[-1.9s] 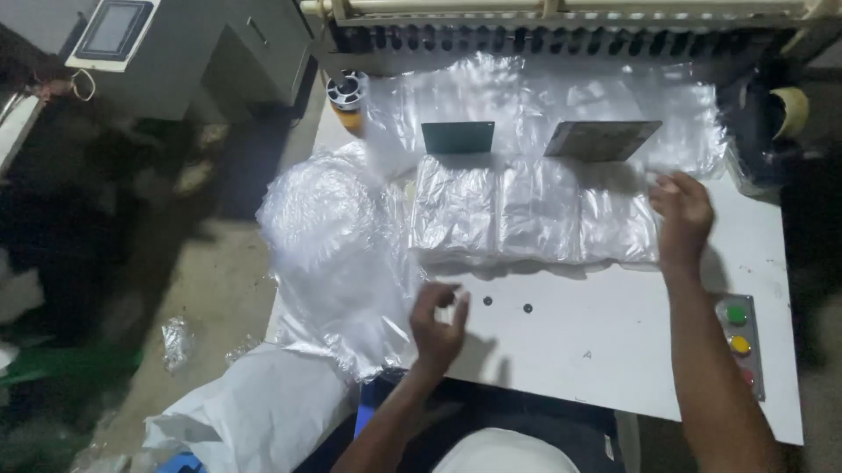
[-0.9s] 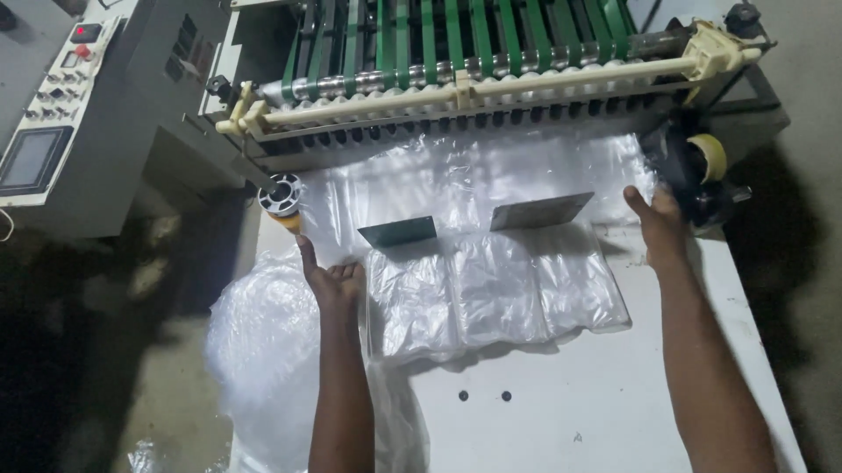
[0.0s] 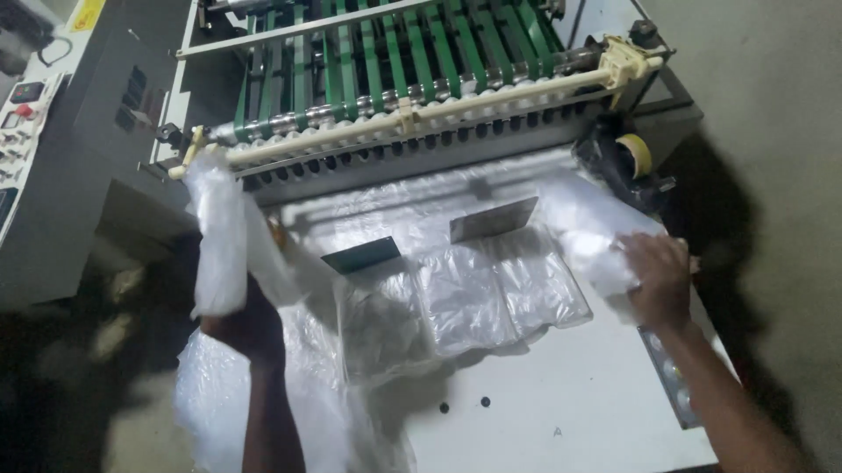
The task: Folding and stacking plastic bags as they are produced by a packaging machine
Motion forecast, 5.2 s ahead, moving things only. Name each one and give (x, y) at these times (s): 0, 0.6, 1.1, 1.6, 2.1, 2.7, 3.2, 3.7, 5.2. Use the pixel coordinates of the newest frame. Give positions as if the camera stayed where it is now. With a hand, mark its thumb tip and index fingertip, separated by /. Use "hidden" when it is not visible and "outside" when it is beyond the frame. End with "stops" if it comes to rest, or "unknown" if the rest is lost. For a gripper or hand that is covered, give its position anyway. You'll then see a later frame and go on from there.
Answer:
stack of clear plastic bags: (226, 243) (480, 450) (503, 419) (488, 440) outside (517, 472) (621, 459) (555, 470) (505, 397)
stack of clear plastic bags: (595, 230) (628, 284) stops
single clear wrapping bag: hidden hidden hidden hidden hidden hidden (488, 470) (498, 454) (523, 431)
left hand: (244, 262)/(210, 261) (448, 381)/(456, 373) outside/(481, 464) (436, 406)/(402, 386) (469, 467)/(460, 444) outside (452, 436)/(485, 421) (438, 419)/(447, 431) outside
right hand: (609, 276)/(613, 247) (497, 382)/(493, 359) (559, 461)/(563, 423) outside/(490, 422) (496, 471)/(498, 445) (535, 463)/(525, 443) (638, 469)/(633, 446) (576, 472)/(560, 436) (546, 375)/(528, 372)

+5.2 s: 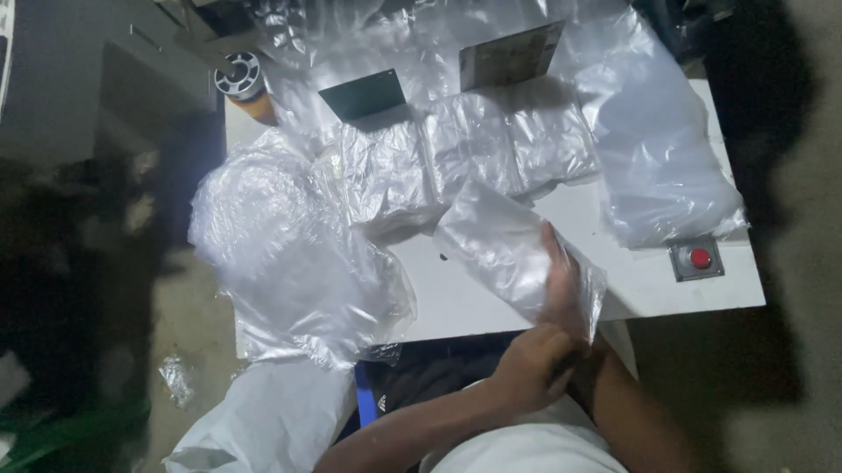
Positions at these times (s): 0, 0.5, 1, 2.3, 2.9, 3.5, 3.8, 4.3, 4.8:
stack of clear plastic bags: (507, 247) (499, 285) (505, 281) (463, 271) (463, 271) (463, 271) (463, 271) hidden hidden
stack of clear plastic bags: (658, 145) (658, 145) (658, 145) (567, 351) (517, 426) (492, 348) (502, 301) (487, 286) (488, 290)
single clear wrapping bag: (520, 256) (502, 283) (518, 277) (468, 273) (468, 273) (468, 273) (468, 273) (468, 273) (475, 283)
left hand: (570, 368)/(578, 352) (494, 287)/(475, 248) (465, 291)/(453, 255) (541, 344)/(543, 320) (456, 394)/(441, 397) (416, 305)/(480, 325) (457, 320)/(455, 294) (458, 297)/(442, 260) (471, 286)/(441, 255)
right hand: (550, 234)/(532, 236) (556, 252)/(540, 241) (431, 318)/(431, 262) (599, 353)/(591, 347) (516, 406)/(476, 407) (523, 334)/(518, 333) (545, 334)/(523, 299) (428, 298)/(428, 261) (527, 283)/(567, 255)

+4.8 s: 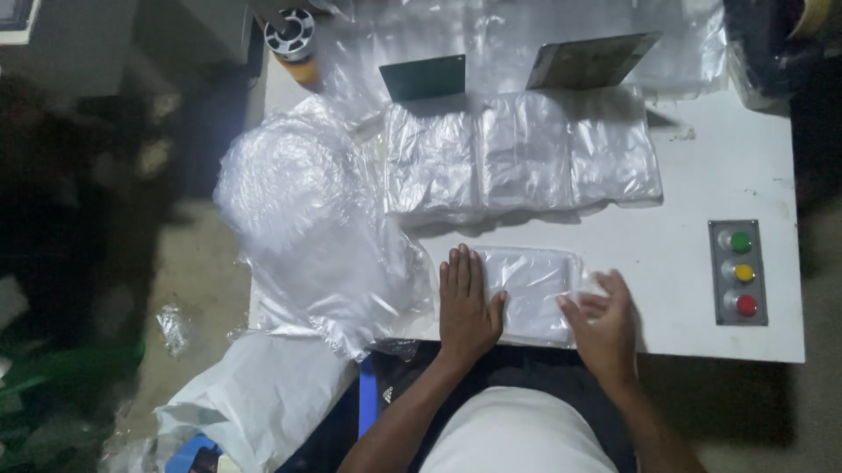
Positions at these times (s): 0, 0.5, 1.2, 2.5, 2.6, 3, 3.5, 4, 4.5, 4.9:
stack of clear plastic bags: (516, 294) (527, 306) (533, 334) (545, 341) (538, 339) (570, 307) (540, 284) (527, 302) (578, 272) (545, 307)
single clear wrapping bag: (529, 296) (524, 311) (526, 343) (550, 351) (547, 349) hidden hidden hidden hidden hidden
single clear wrapping bag: hidden hidden hidden (576, 280) (561, 283) (553, 289) (537, 278) (548, 305) (589, 273) (546, 300)
left hand: (505, 290)/(477, 253) (504, 313)/(457, 269) (339, 294)/(340, 296) (501, 294)/(499, 290) (496, 300)/(495, 299) (520, 297)/(534, 274) (586, 325)/(584, 316) (591, 372)/(605, 356) (537, 300)/(537, 258) (521, 342)/(515, 327)
right hand: (563, 295)/(608, 272) (555, 323)/(547, 309) (551, 361)/(542, 325) (568, 339)/(575, 307) (548, 340)/(551, 300) (577, 334)/(574, 303) (577, 310)/(579, 296) (567, 327)/(551, 290) (487, 301)/(508, 245) (543, 323)/(534, 301)

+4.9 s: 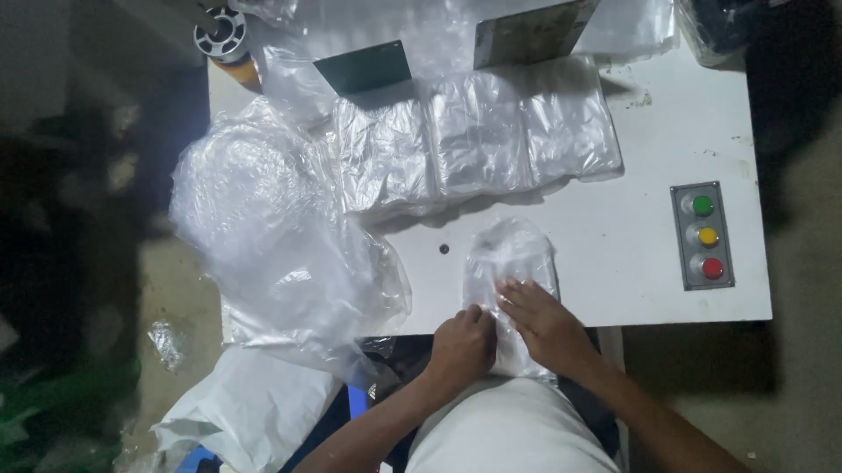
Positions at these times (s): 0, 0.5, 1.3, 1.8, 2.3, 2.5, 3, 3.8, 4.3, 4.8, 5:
stack of clear plastic bags: (513, 296) (518, 320) (476, 278) (467, 258) (482, 247) (500, 262) (601, 125) (572, 126) stops
single clear wrapping bag: (513, 289) (518, 320) (476, 278) (467, 258) (482, 247) (500, 262) (601, 125) (572, 126) stops
left hand: (494, 330)/(489, 316) (512, 285)/(496, 262) (466, 294)/(459, 299) (473, 288)/(468, 276) (516, 278)/(516, 275) (523, 290)/(521, 285) (483, 344)/(476, 316) (299, 380)/(294, 387) (223, 277)/(185, 256) (300, 249)/(238, 247) (277, 259)/(199, 282)
right hand: (513, 312)/(501, 290) (537, 276)/(535, 262) (736, 48)/(729, 48) outside/(783, 14) (538, 245)/(546, 261) (525, 276)/(518, 297) (608, 143)/(618, 116) (477, 283)/(476, 267) (480, 275)/(478, 266) (483, 266)/(481, 258) (507, 247)/(506, 242)

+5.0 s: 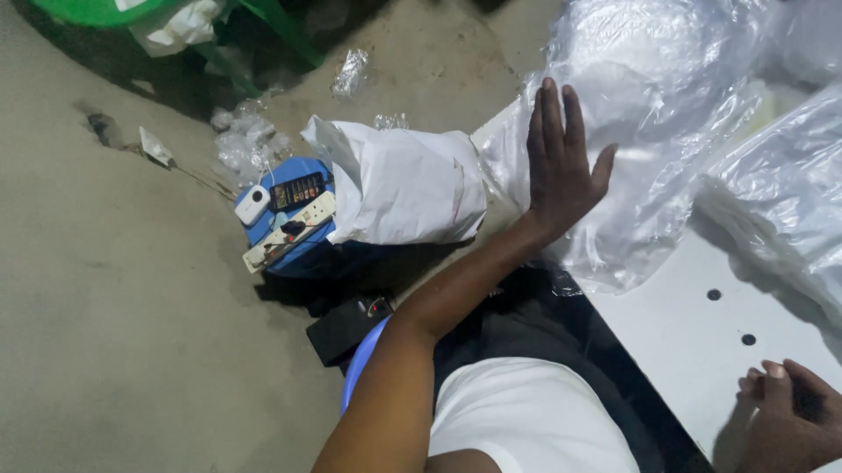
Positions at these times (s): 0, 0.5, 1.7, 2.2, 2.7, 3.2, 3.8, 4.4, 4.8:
stack of clear plastic bags: hidden outside outside outside (827, 68) outside (716, 358) (732, 390) (702, 386)
left hand: (618, 149)/(571, 98) (681, 369)/(661, 358) outside/(772, 32) outside (689, 168)/(690, 127) (812, 390)/outside (657, 315)/(663, 322) (752, 372)/(749, 365) (684, 296)/(686, 275)
right hand: (773, 366)/(782, 363) (808, 395)/(813, 390) outside outside outside outside (636, 412)/(754, 434) (698, 414)/(721, 391) (689, 405)/(723, 387)

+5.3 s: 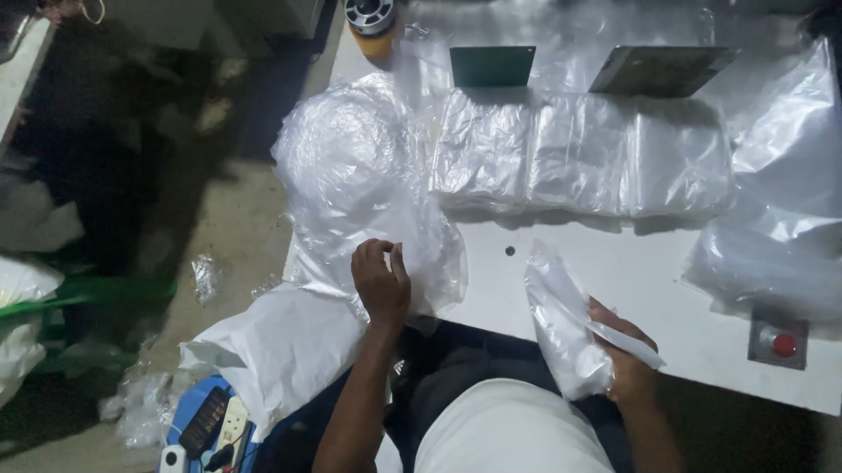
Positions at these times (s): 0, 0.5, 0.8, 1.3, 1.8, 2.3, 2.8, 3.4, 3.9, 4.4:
stack of clear plastic bags: (575, 322) (612, 327) (675, 327) (616, 327) (590, 337) (601, 307) (602, 261) (603, 253) (565, 301) (573, 288)
single clear wrapping bag: hidden (461, 251) (546, 281) (539, 280) (577, 283) (583, 279) (603, 258) (613, 267) (575, 303) (591, 294)
left hand: (400, 248)/(390, 248) (454, 262)/(465, 254) (513, 301)/(530, 280) (492, 269)/(499, 282) (527, 291)/(518, 298) (558, 315)/(568, 307) (616, 358)/(622, 351) (599, 382)/(623, 375) (563, 287)/(563, 249) (529, 278)/(529, 244)
right hand: (588, 341)/(592, 317) (632, 337)/(638, 319) (696, 363)/(708, 335) (631, 345)/(635, 312) (621, 331)/(619, 312) (615, 315)/(627, 288) (642, 284)/(614, 281) (630, 266)/(591, 258) (581, 312)/(592, 278) (493, 283)/(512, 233)

